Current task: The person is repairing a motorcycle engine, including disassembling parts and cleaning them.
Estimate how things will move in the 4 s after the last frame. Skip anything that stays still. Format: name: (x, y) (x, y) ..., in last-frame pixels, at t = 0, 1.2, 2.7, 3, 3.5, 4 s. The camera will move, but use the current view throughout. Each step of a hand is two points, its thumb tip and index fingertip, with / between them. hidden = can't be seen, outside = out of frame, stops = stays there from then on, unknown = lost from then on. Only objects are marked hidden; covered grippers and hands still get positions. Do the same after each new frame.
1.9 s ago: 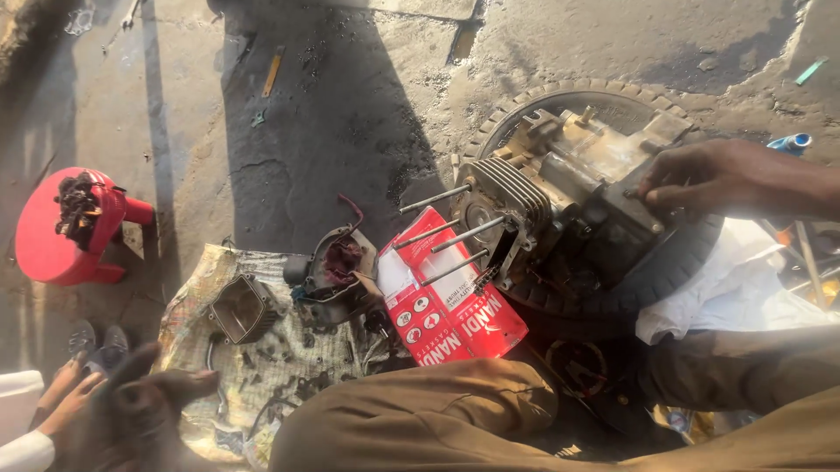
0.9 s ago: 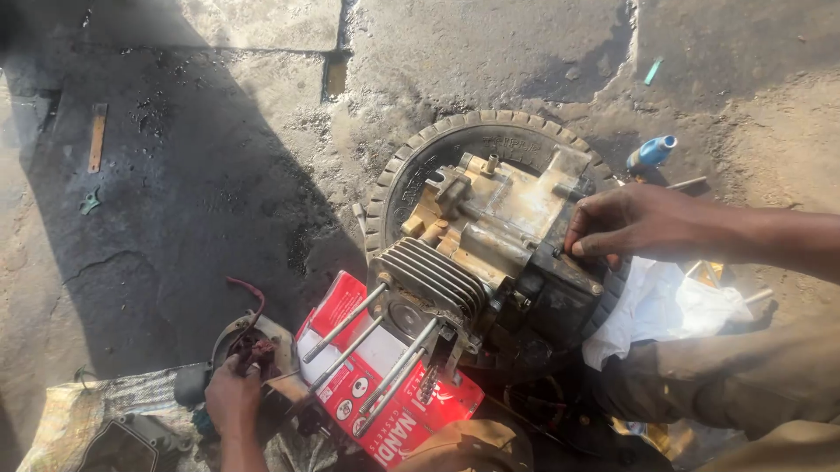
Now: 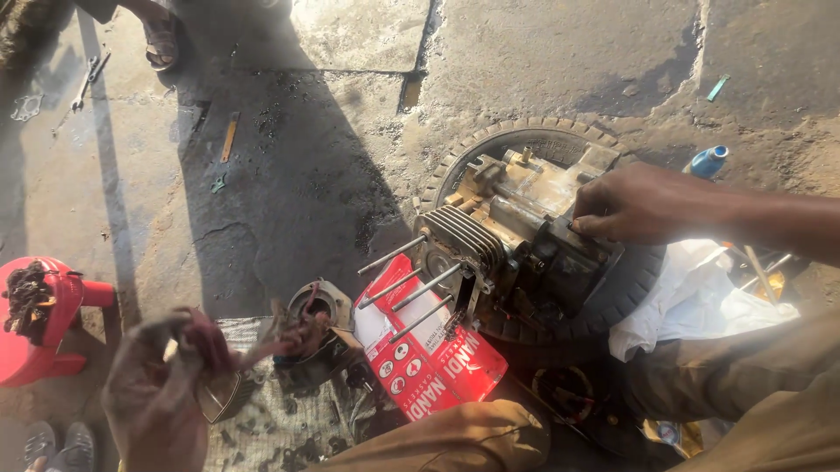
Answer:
dirty maroon rag: (213, 345) (503, 447) (424, 345) (417, 284) (420, 272) (448, 366)
right hand: (577, 233)/(581, 225) (464, 404)/(436, 404) (528, 254)/(504, 241) (535, 261)/(510, 245) (522, 291)/(485, 277) (520, 295)/(493, 279)

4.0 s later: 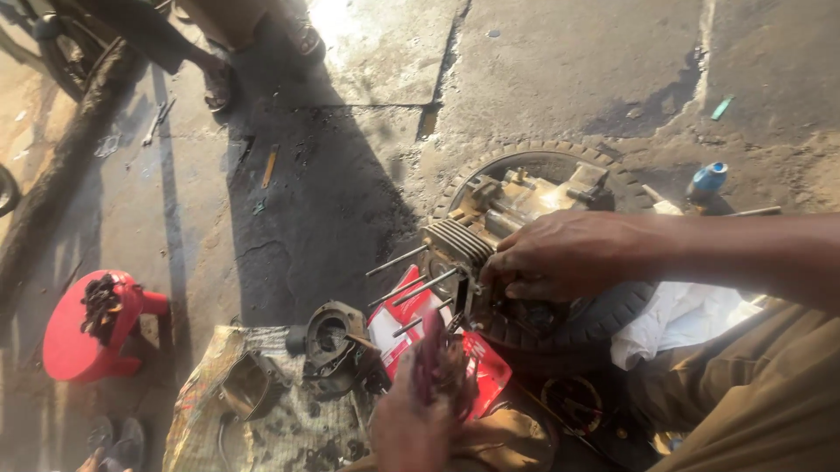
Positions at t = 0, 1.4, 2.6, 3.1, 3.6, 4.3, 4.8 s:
dirty maroon rag: (437, 364) (492, 321) (534, 390) (382, 410) (388, 258) (404, 256) (288, 323)
left hand: (460, 363)/(433, 332) (509, 368)/(503, 345) (495, 374)/(502, 371) (385, 390)/(392, 377) (386, 265)/(391, 237) (424, 270)/(418, 256) (299, 322)/(283, 314)
right hand: (509, 301)/(486, 287) (525, 317)/(472, 306) (523, 394)/(492, 360) (511, 352)/(478, 317) (519, 256)/(511, 199) stops

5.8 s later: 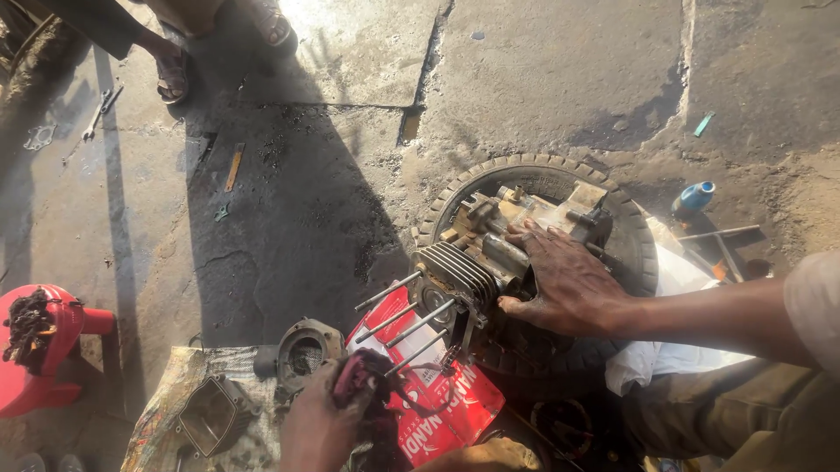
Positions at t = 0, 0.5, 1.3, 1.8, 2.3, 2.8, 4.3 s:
dirty maroon rag: (367, 391) (445, 399) (507, 407) (530, 405) (544, 411) stops
left hand: (368, 385)/(345, 361) (454, 417)/(453, 389) (511, 440)/(518, 386) (530, 419)/(526, 395) (524, 400)/(530, 387) (538, 426)/(532, 400) (510, 396)/(487, 377)
right hand: (505, 306)/(515, 229) (506, 312)/(508, 231) (537, 401)/(531, 333) (560, 399)/(544, 383) (567, 409)/(579, 397) (563, 393)/(572, 384) (510, 343)/(502, 336)

